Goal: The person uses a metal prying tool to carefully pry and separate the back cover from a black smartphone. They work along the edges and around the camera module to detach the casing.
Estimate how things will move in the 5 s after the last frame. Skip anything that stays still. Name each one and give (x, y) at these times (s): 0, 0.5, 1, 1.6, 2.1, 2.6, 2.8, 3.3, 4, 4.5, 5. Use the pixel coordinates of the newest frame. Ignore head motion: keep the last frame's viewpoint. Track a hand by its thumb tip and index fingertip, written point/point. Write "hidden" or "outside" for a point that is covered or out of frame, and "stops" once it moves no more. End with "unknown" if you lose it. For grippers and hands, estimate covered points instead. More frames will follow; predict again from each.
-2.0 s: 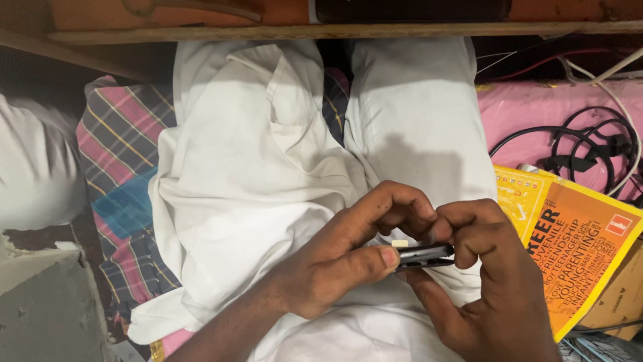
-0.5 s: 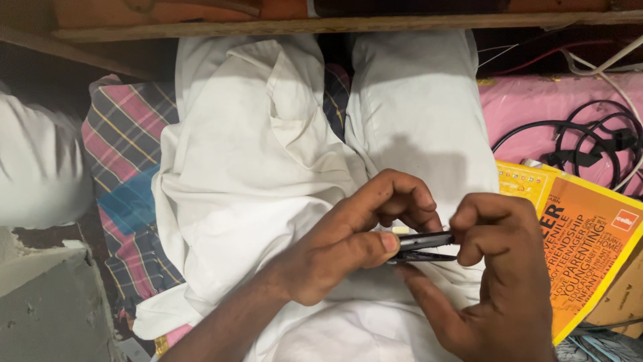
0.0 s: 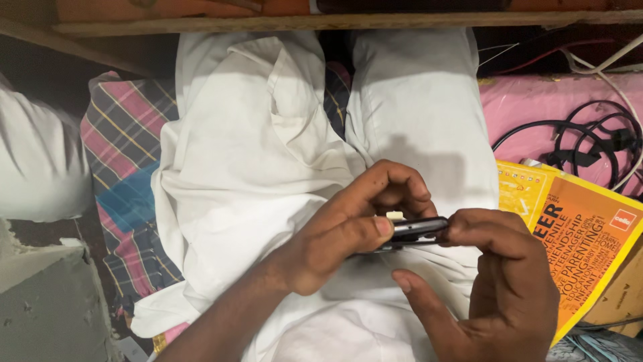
black smartphone body: (410, 228) (384, 188) (388, 188) (400, 195) (393, 199) (378, 211) (376, 203) (374, 184) (369, 256) (377, 212) (383, 191)
black phone back cover: (407, 242) (371, 223) (372, 224) (380, 226) (381, 228) (388, 253) (394, 272) (401, 304) (529, 262) outside outside
left hand: (386, 232)/(418, 198) (350, 180)/(397, 165) (355, 181)/(400, 164) (372, 194)/(413, 171) (374, 189)/(418, 172) (361, 139)/(419, 155) (342, 104)/(421, 141) (353, 87)/(414, 113) (350, 199)/(386, 191) (363, 153)/(401, 147) (372, 145)/(407, 138)
right hand: (401, 276)/(466, 236) (396, 244)/(427, 188) (397, 244)/(423, 196) (390, 250)/(412, 200) (393, 246)/(417, 211) (414, 279)/(428, 242) (436, 302)/(451, 280) outside/(442, 336) (633, 337)/(633, 322) outside outside

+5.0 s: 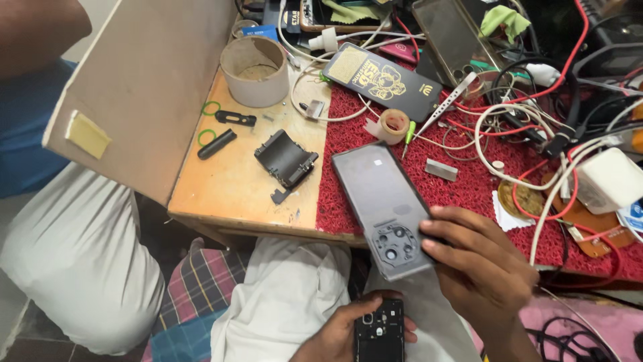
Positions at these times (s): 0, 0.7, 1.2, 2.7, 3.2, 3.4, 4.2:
black smartphone body: (380, 337) (368, 328) (374, 340) (341, 297) (347, 314) (343, 309) (342, 314)
black phone back cover: (385, 209) (369, 163) (369, 163) (441, 50) hidden hidden hidden
metal tweezers (prying tool): (446, 103) (446, 103) (446, 103) (446, 103) (446, 103) (410, 114) hidden
left hand: (374, 298)/(399, 298) (357, 266)/(388, 275) (352, 265)/(391, 272) (353, 314)/(364, 274) (348, 301)/(372, 272) (345, 299)/(368, 268) (346, 305)/(370, 274)
right hand: (428, 241)/(429, 236) (432, 310)/(428, 287) outside/(402, 354) (442, 111)/(471, 60) (446, 70)/(453, 67) (438, 116)/(428, 100) (456, 112)/(434, 95)

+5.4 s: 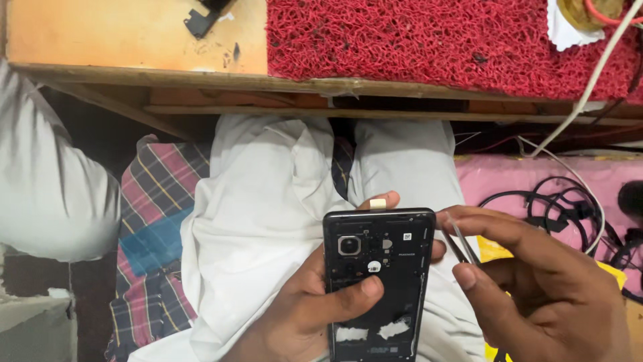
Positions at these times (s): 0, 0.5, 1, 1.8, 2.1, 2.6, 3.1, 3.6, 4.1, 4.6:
black smartphone body: (378, 287) (385, 301) (387, 312) (390, 312) (392, 312) (395, 313) (396, 312) stops
metal tweezers (prying tool): (462, 246) (475, 272) (479, 284) (487, 282) (490, 284) (497, 284) (492, 292) (488, 277) (462, 256) (461, 253)
left hand: (373, 280)/(391, 202) (389, 301)/(410, 240) (389, 315)/(417, 242) (398, 320)/(422, 244) (398, 321)/(421, 242) (399, 323)/(425, 244) (403, 325)/(425, 246) (405, 314)/(422, 241) stops
right hand: (471, 278)/(465, 230) (472, 303)/(473, 251) (485, 306)/(472, 260) (500, 307)/(488, 263) (502, 307)/(491, 265) (502, 310)/(494, 265) (495, 312)/(484, 273) (477, 288)/(503, 253) (476, 270)/(479, 240) (479, 267)/(477, 243)

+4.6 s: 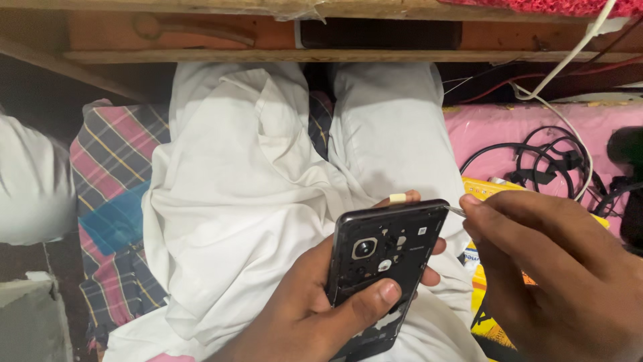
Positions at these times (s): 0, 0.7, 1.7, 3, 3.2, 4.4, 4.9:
black smartphone body: (384, 280) (380, 273) (376, 275) (400, 282) stops
metal tweezers (prying tool): (457, 211) (450, 207) (437, 209) (454, 219) (453, 216) (450, 210) (444, 210)
left hand: (397, 289)/(408, 205) (395, 273)/(400, 203) (392, 270)/(401, 219) (416, 285)/(423, 209) (416, 281)/(425, 207) (411, 273)/(420, 227) (414, 274)/(425, 235)
right hand: (476, 224)/(474, 198) (460, 222)/(468, 199) (453, 213)/(453, 199) (474, 226)/(479, 201) (475, 214)/(477, 197) (464, 207)/(477, 191) (463, 206)/(470, 194)

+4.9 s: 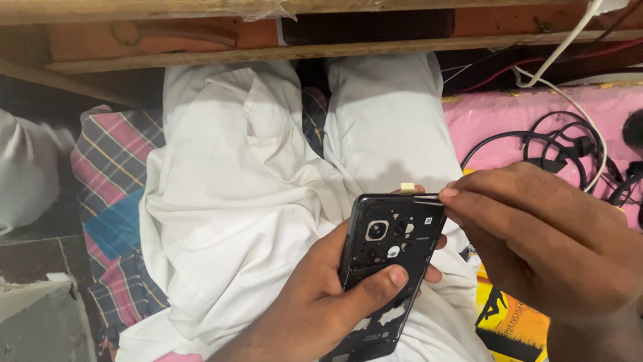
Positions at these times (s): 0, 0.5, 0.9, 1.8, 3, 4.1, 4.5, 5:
black smartphone body: (388, 276) (387, 273) (389, 273) (390, 273) (398, 270) (399, 264) (391, 261) (384, 260)
metal tweezers (prying tool): (430, 200) (430, 199) (431, 196) (440, 193) (456, 193) (465, 185) (485, 219) (467, 196)
left hand: (401, 267)/(416, 226) (401, 268)/(414, 230) (402, 267)/(415, 227) (406, 268)/(422, 226) (411, 266)/(434, 215) (421, 265)/(445, 220) (411, 266)/(444, 220) (405, 266)/(439, 211)
right hand: (450, 194)/(455, 182) (451, 192)/(457, 184) (449, 192)/(454, 183) (468, 188)/(459, 172) (487, 189)/(485, 175) (514, 198)/(494, 174) (510, 223)/(504, 194) (505, 210)/(496, 185)

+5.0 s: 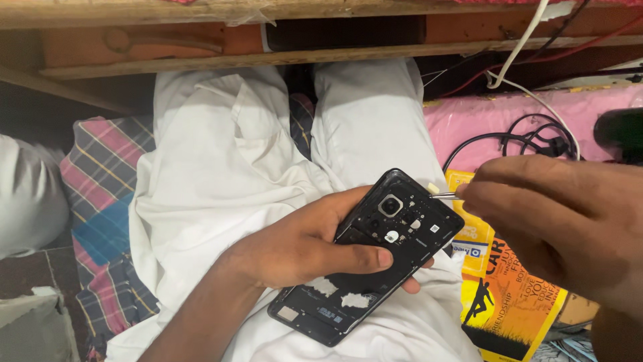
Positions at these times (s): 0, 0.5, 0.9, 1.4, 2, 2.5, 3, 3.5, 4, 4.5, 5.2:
black smartphone body: (370, 257) (369, 259) (366, 258) (363, 260) (363, 262) (362, 266) (367, 241) (362, 58) outside outside (415, 7)
metal tweezers (prying tool): (447, 196) (446, 200) (464, 185) (463, 182) (449, 184) (409, 196) (447, 157) (494, 109) (545, 80) hidden hidden
left hand: (388, 262)/(422, 211) (390, 261)/(421, 210) (388, 262)/(417, 195) (389, 260)/(416, 196) (388, 260)/(415, 198) (388, 264)/(414, 207) (383, 245)/(405, 177) outside outside outside (247, 5)/outside
right hand: (482, 209)/(472, 185) (468, 212)/(461, 182) (449, 205)/(429, 182) (448, 202)/(427, 178) (436, 203)/(414, 185) (436, 214)/(414, 183) (488, 194)/(492, 178) (486, 150)/(485, 118) outside outside (396, 46)/(403, 24)

